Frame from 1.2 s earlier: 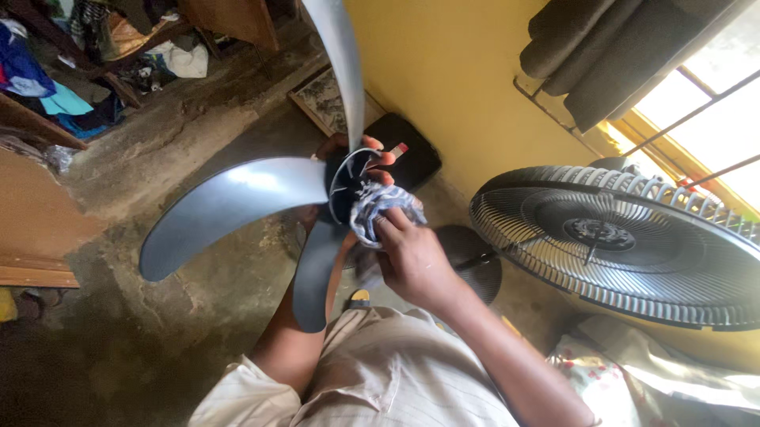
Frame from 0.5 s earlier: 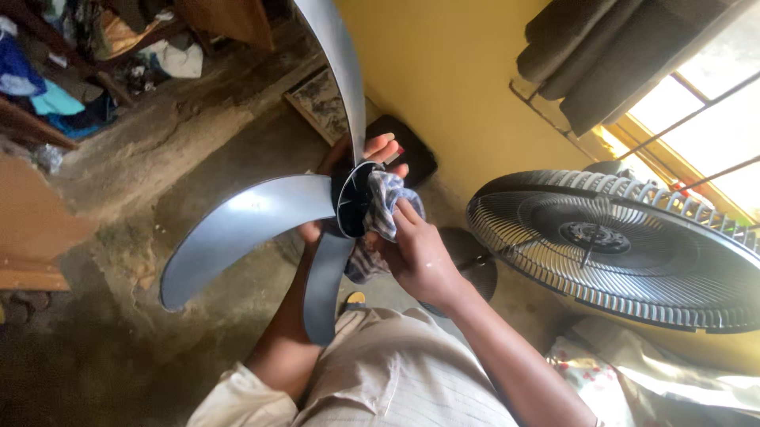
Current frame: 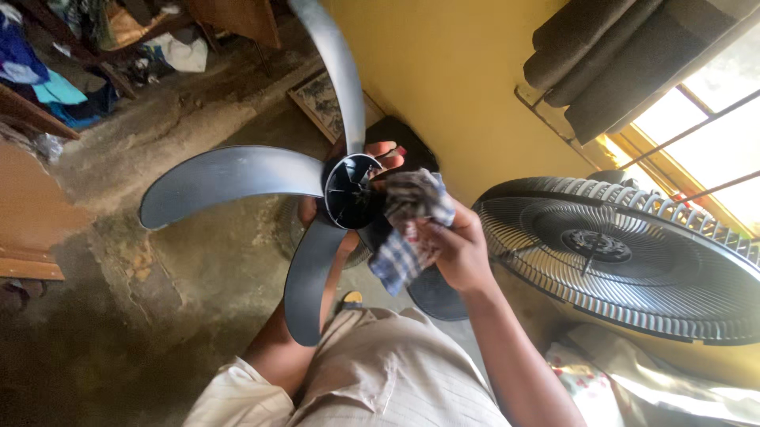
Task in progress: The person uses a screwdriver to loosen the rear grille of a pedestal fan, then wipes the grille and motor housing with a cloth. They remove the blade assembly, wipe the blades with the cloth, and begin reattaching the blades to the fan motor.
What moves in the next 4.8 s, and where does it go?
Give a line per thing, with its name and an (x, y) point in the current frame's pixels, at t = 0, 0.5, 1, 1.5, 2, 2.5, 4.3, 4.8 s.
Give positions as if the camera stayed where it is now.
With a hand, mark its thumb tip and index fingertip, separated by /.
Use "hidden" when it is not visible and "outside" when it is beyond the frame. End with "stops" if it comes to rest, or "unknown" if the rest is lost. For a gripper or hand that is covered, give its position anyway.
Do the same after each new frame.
grey fan blade assembly: (354, 191) (362, 203) (363, 197) (356, 188) (378, 200) (376, 194) (348, 239) (547, 287)
checkered cloth: (410, 223) (384, 233) (382, 234) (409, 209) (431, 209) (419, 232) outside outside
left hand: (317, 189)/(383, 142) (335, 185)/(382, 155) (346, 149)/(384, 154) (321, 160)/(379, 160) (339, 174)/(394, 162) (342, 183)/(398, 171) (312, 229)/(349, 189) (568, 250)/(599, 259)
right hand: (416, 226)/(403, 206) (384, 237)/(374, 195) (384, 245)/(373, 204) (405, 224)/(406, 200) (445, 202)/(443, 187) (425, 236)/(432, 218) outside (567, 328)/(550, 285)

